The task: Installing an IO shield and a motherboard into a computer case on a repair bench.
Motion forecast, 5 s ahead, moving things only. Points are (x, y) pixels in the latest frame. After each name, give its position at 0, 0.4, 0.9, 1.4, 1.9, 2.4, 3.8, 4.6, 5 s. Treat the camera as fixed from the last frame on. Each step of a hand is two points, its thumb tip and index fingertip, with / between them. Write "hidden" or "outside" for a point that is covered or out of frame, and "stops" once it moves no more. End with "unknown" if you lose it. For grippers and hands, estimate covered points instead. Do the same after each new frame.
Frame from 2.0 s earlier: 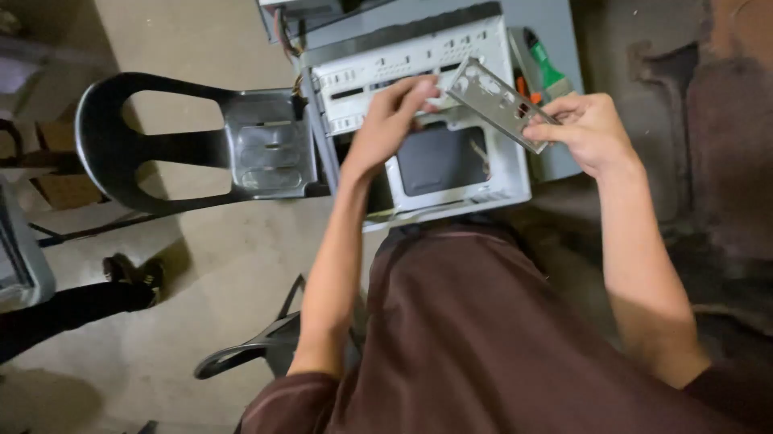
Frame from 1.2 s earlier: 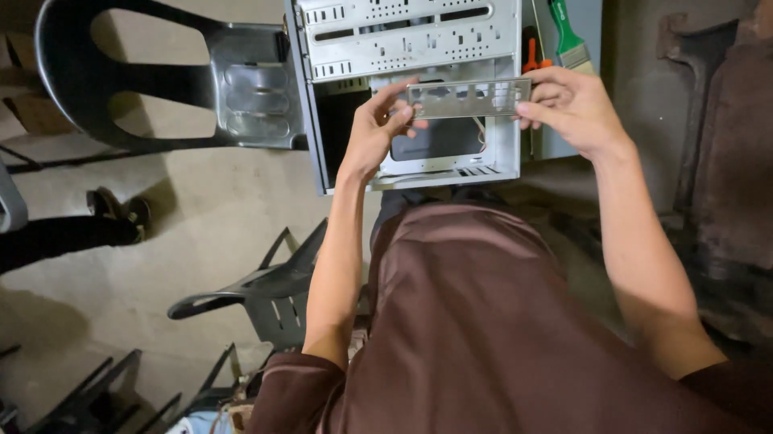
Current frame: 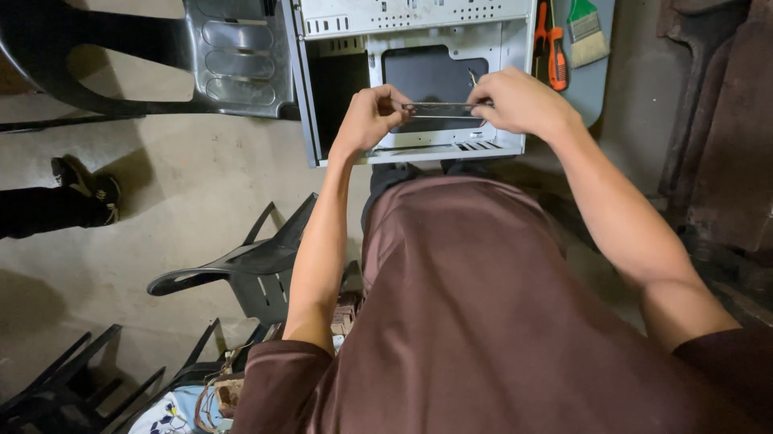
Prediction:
silver metal IO shield: (444, 110) (419, 125) (415, 135) (422, 140) hidden hidden hidden hidden hidden
left hand: (406, 113)/(411, 110) (386, 123)/(394, 123) (331, 171)/(321, 161) (351, 156)/(369, 151) (351, 141)/(380, 137) (352, 144)/(367, 144) (357, 146)/(377, 137) (357, 149)/(369, 139) (355, 161)/(388, 142)
right hand: (476, 109)/(471, 110) (457, 120)/(437, 120) (432, 136)/(418, 137) (431, 144)/(417, 147) (393, 154)/(408, 156) (381, 149)/(389, 145) (379, 178)/(395, 163) (409, 144)/(404, 145) (412, 135)/(418, 142)

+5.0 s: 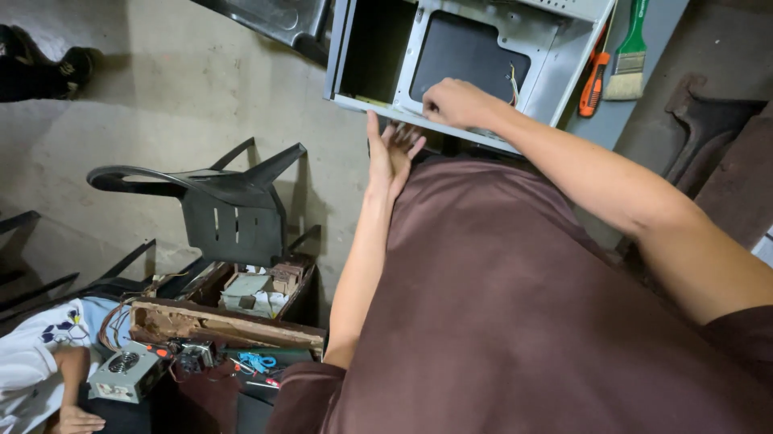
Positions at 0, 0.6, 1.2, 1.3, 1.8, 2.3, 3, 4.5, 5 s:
silver metal IO shield: hidden (459, 52) (501, 56) (504, 47) (528, 84) (551, 96) (571, 90) (558, 84) (518, 105)
left hand: (370, 112)/(407, 107) (372, 113)/(373, 108) (482, 64)/(484, 64) (483, 55)/(487, 57) (517, 78)/(514, 111) (525, 110)/(515, 136) (506, 115)/(527, 38) (505, 134)/(537, 95) (465, 73)/(512, 153)
right hand: (432, 110)/(436, 120) (473, 27)/(464, 30) (536, 31)/(520, 30) (532, 40)/(525, 24) (552, 68)/(549, 95) (628, 68)/(642, 28) (643, 40)/(677, 15) (665, 40)/(656, 34) (641, 52)/(636, 63)

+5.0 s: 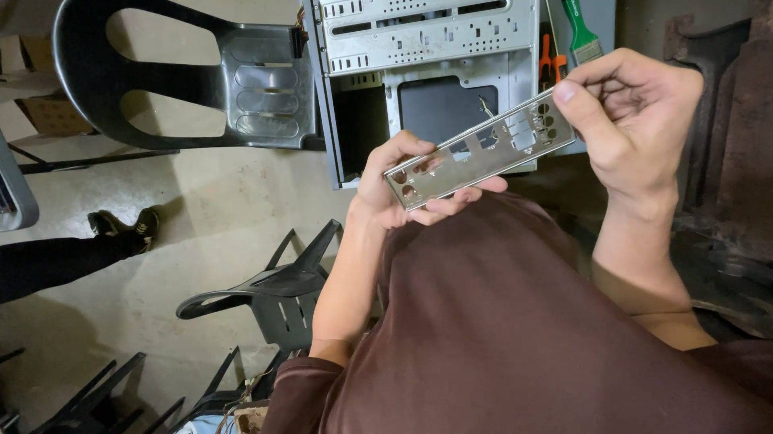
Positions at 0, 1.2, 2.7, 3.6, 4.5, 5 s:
silver metal IO shield: (481, 149) (464, 142) (429, 163) (430, 165) hidden hidden
left hand: (428, 144)/(497, 185) (423, 131)/(479, 155) (403, 167)/(405, 157) (411, 167)/(408, 161) (414, 205)/(409, 176) (423, 195)/(399, 181)
right hand: (559, 78)/(561, 85) (523, 117)/(527, 130) (458, 164)/(450, 161) (463, 164)/(461, 164) (473, 185)/(449, 170) (477, 182)/(452, 167)

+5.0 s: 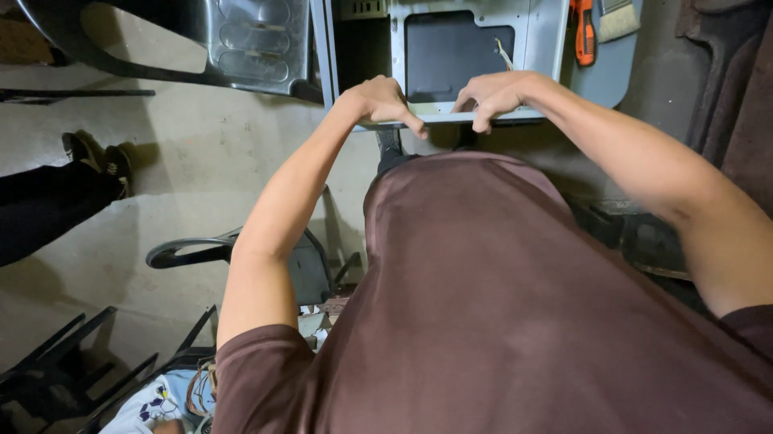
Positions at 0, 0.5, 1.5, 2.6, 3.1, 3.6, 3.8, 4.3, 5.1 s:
silver metal IO shield: hidden hidden hidden hidden hidden hidden hidden (445, 61) (477, 16)
left hand: (428, 138)/(401, 125) (420, 137)/(398, 123) (429, 139)/(415, 121) (418, 138)/(399, 126) (430, 117)/(410, 115) (423, 114)/(421, 108) (425, 112)/(425, 110) (422, 35)/(418, 49) outside/(429, 4)
right hand: (485, 131)/(458, 116) (487, 131)/(460, 114) (485, 134)/(451, 118) (484, 137)/(460, 136) (448, 106)/(453, 107) (457, 116)/(460, 114) (459, 116)/(464, 115) (470, 45)/(461, 53) (523, 3)/outside

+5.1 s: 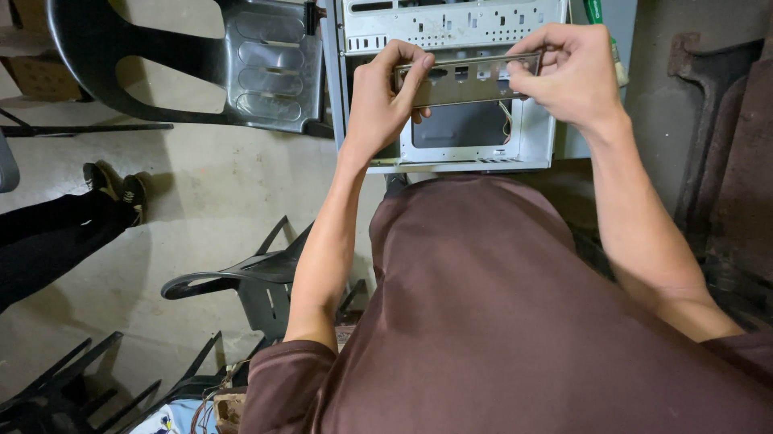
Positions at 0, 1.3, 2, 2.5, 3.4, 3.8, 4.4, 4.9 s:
silver metal IO shield: (469, 81) (476, 89) (476, 95) (483, 97) (490, 92) (486, 89) (479, 90) (480, 90)
left hand: (430, 59)/(425, 74) (431, 69)/(427, 81) (435, 75)/(431, 87) (441, 75)/(438, 85) (452, 71)/(451, 76) (447, 66)/(445, 75) (439, 66)/(440, 73) (439, 67)/(440, 74)
right hand: (511, 67)/(509, 58) (518, 81)/(519, 62) (511, 85)/(518, 73) (520, 88)/(523, 77) (546, 77)/(536, 79) (532, 99)/(526, 75) (521, 97)/(518, 70) (525, 84)/(517, 71)

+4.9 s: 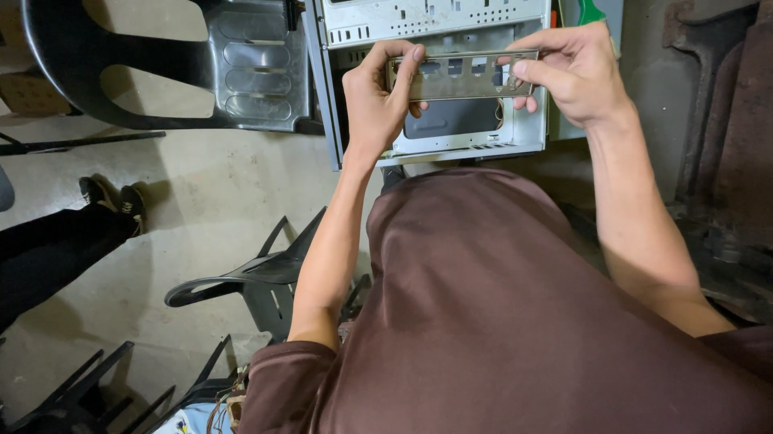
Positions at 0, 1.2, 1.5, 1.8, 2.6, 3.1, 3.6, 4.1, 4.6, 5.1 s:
silver metal IO shield: (464, 76) (455, 86) (457, 79) (452, 83) (466, 69) (478, 69) (478, 73) (452, 79) (447, 76) (443, 82)
left hand: (419, 55)/(421, 62) (412, 69)/(415, 74) (406, 71)/(419, 75) (412, 85)/(412, 77) (431, 66)/(427, 62) (435, 61)/(439, 55) (443, 63)/(439, 61) (419, 72)/(411, 73) (414, 72)/(408, 71) (409, 77)/(402, 79)
right hand: (510, 67)/(501, 54) (501, 97)/(489, 62) (505, 79)/(495, 43) (498, 85)/(490, 48) (512, 77)/(508, 40) (523, 83)/(522, 47) (523, 83)/(520, 54) (494, 86)/(490, 56) (489, 83)/(485, 51) (486, 86)/(482, 57)

